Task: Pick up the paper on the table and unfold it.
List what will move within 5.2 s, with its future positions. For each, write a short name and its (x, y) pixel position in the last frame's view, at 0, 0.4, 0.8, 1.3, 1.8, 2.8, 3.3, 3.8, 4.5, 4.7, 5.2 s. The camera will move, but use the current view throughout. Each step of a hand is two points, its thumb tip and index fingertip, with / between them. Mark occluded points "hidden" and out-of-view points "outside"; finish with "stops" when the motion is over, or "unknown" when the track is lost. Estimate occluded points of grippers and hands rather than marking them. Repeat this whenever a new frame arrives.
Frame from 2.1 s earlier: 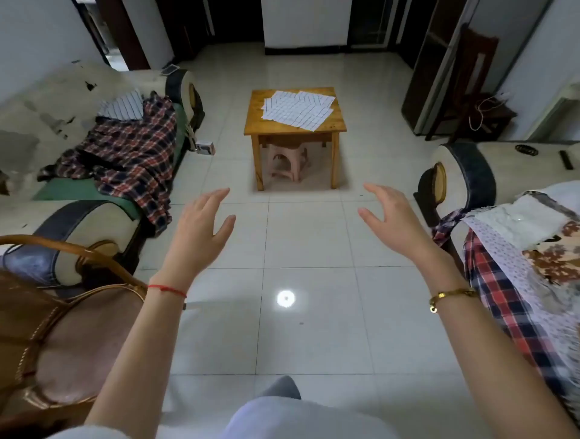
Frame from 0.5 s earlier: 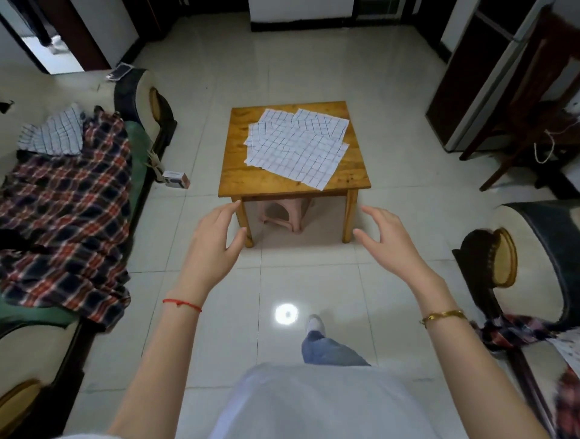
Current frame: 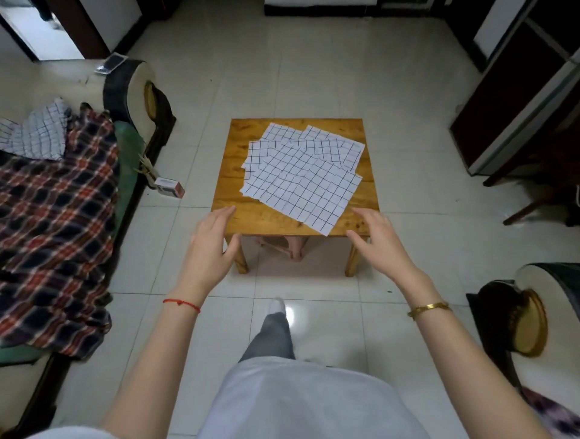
white grid-patterned paper: (302, 188) (302, 188) (302, 188) (302, 188) (304, 184) (304, 164) (311, 149) (312, 116) (285, 110) (283, 113) (295, 113)
left hand: (237, 233)/(232, 207) (234, 181)/(235, 165) (238, 168)/(241, 156) (240, 179)/(242, 170) (243, 197)/(246, 187) (273, 148)/(272, 146) (291, 108)/(288, 107) (295, 68)/(291, 69) (281, 54)/(281, 54) (279, 52)/(279, 52) (259, 68)/(259, 69)
right hand: (349, 229)/(353, 207) (324, 189)/(327, 178) (298, 162)/(300, 157) (267, 174)/(268, 171) (255, 198)/(258, 192) (272, 144)/(276, 143) (309, 99)/(309, 97) (331, 52)/(331, 53) (305, 48)/(313, 48) (300, 67)/(308, 55) (325, 45)/(323, 53)

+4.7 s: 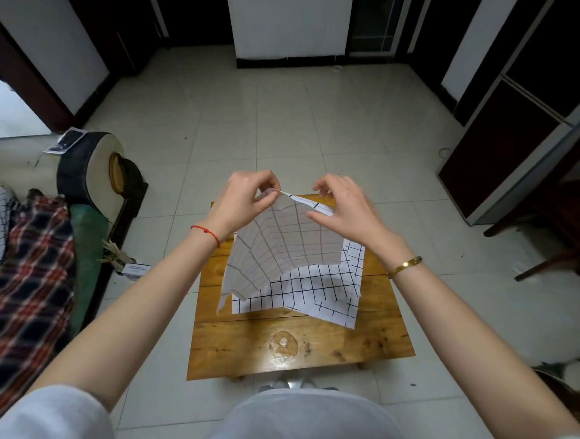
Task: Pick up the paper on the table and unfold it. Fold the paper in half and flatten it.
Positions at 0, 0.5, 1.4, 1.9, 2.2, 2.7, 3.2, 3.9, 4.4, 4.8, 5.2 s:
white grid-patterned paper: (281, 243) (297, 239) (292, 241) (295, 263) (294, 276) (297, 278) (301, 285) (297, 291) (301, 294) (300, 296) (301, 299)
left hand: (276, 192)/(276, 192) (248, 211)/(248, 212) (225, 200)/(224, 195) (235, 197)/(238, 195) (242, 206)/(245, 205) (244, 230)/(249, 229) (253, 290)/(261, 288) (258, 285)/(258, 272) (259, 281)/(254, 264) stops
right hand: (307, 214)/(316, 195) (339, 185)/(336, 191) (379, 187)/(377, 194) (365, 197)/(370, 199) (354, 205)/(346, 207) (348, 224)/(340, 225) (352, 274)/(340, 271) (309, 277)/(305, 266) (261, 279)/(259, 267) (285, 273)/(285, 262) (329, 263)/(333, 253)

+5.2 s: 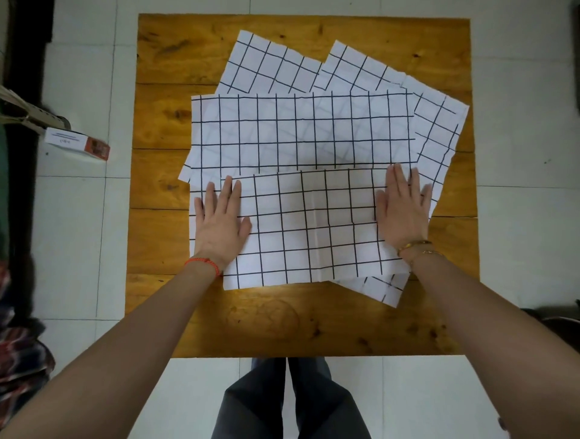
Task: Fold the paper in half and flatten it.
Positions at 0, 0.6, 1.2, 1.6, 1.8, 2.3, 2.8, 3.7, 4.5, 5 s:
white grid-patterned paper: (314, 228) (314, 228) (312, 228) (312, 232) (315, 245) (330, 237) (424, 304) (335, 291) (308, 259) (301, 258)
left hand: (246, 216)/(235, 182) (229, 232)/(214, 231) (234, 230)/(225, 234) (242, 231)/(210, 215) (238, 230)/(190, 191) (237, 219)/(246, 222) (226, 236)/(194, 212) (220, 154)/(213, 151) (241, 273)/(252, 270) (240, 253)/(248, 228)
right hand: (381, 191)/(393, 168) (333, 222)/(336, 194) (320, 230)/(325, 203) (248, 298)/(261, 245) (280, 289)/(274, 253) (387, 200)/(382, 206) outside (463, 156)/(481, 177) (363, 265)/(359, 260) (331, 254)/(326, 235)

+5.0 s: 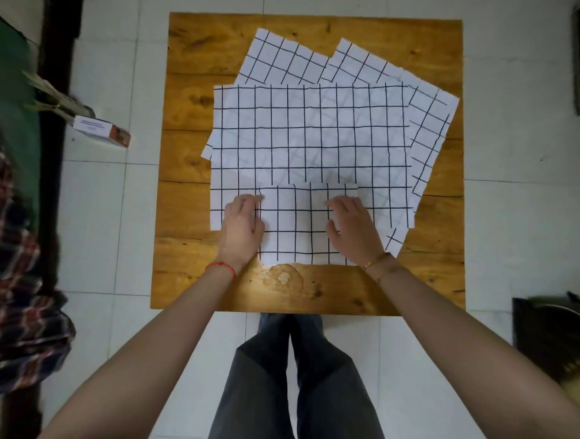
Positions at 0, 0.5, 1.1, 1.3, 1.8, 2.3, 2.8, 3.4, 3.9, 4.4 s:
white grid-patterned paper: (306, 224) (308, 223) (307, 223) (308, 223) (307, 223) (308, 223) (309, 225) (309, 221) (304, 214) (316, 200)
left hand: (254, 218)/(261, 198) (263, 184)/(262, 176) (262, 205)/(261, 182) (265, 212)/(261, 183) (265, 212)/(259, 182) (259, 214)/(255, 190) (269, 224)/(257, 223) (277, 219)/(262, 212) (263, 198)/(280, 189) (282, 196)/(271, 182)
right hand: (332, 221)/(329, 206) (299, 211)/(293, 182) (295, 212)/(294, 186) (276, 214)/(277, 189) (331, 207)/(338, 184) (341, 209)/(349, 183) (317, 228)/(316, 202) (291, 233)/(299, 213) (318, 202)/(318, 201) (358, 190)/(355, 185)

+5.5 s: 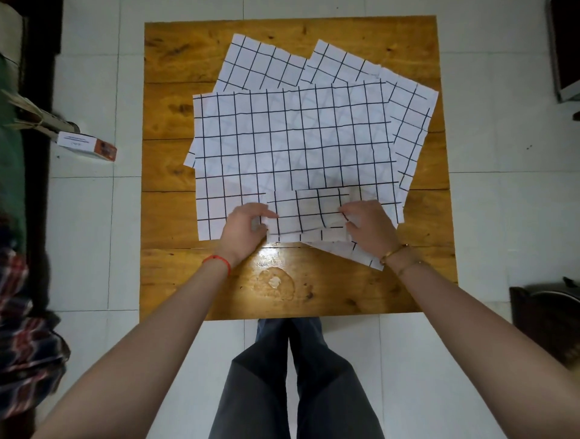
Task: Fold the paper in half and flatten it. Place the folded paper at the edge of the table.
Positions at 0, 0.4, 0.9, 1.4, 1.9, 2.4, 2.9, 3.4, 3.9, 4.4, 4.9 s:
white grid-patterned paper: (311, 215) (306, 215) (306, 218) (305, 218) (305, 217) (305, 217) (305, 217) (304, 217) (275, 218) (207, 255) (174, 272)
left hand: (260, 228)/(276, 218) (272, 221)/(272, 195) (268, 223)/(269, 193) (267, 224)/(269, 191) (265, 247)/(268, 215) (270, 264)/(265, 232) (264, 247)/(260, 232) (268, 231)/(262, 231) (250, 221)/(240, 220) (182, 258)/(177, 243) (145, 279)/(137, 253)
right hand: (349, 224)/(338, 213) (310, 216)/(306, 191) (285, 225)/(289, 199) (332, 219)/(342, 197) (312, 238)/(313, 215) (309, 261)/(309, 244) (335, 220)/(334, 217) (313, 191)/(312, 188) (285, 210)/(284, 207) (226, 246)/(231, 258) (187, 266)/(194, 275)

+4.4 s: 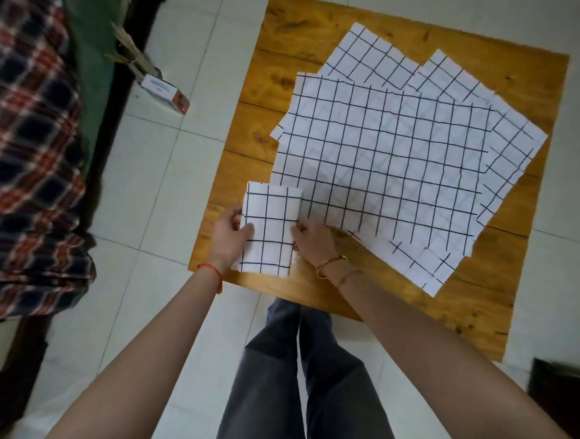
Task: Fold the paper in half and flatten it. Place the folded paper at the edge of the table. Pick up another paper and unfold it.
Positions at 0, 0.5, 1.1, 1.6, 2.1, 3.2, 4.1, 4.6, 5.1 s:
white grid-patterned paper: (267, 229) (231, 235) stops
white grid-patterned paper: (381, 161) (381, 161) (381, 161) (381, 161) (386, 163) (406, 165) (489, 182) (513, 162) (571, 131)
left hand: (251, 224)/(248, 208) (210, 233)/(208, 207) (215, 227)/(215, 201) (288, 221)/(299, 198) (296, 223)/(311, 202) (345, 248)/(353, 204) (491, 121)/(478, 102) outside unknown
right hand: (293, 226)/(293, 238) (249, 233)/(254, 243) (276, 221)/(279, 227) (344, 229)/(349, 219) (370, 225)/(368, 223) (387, 226)/(383, 221) outside unknown

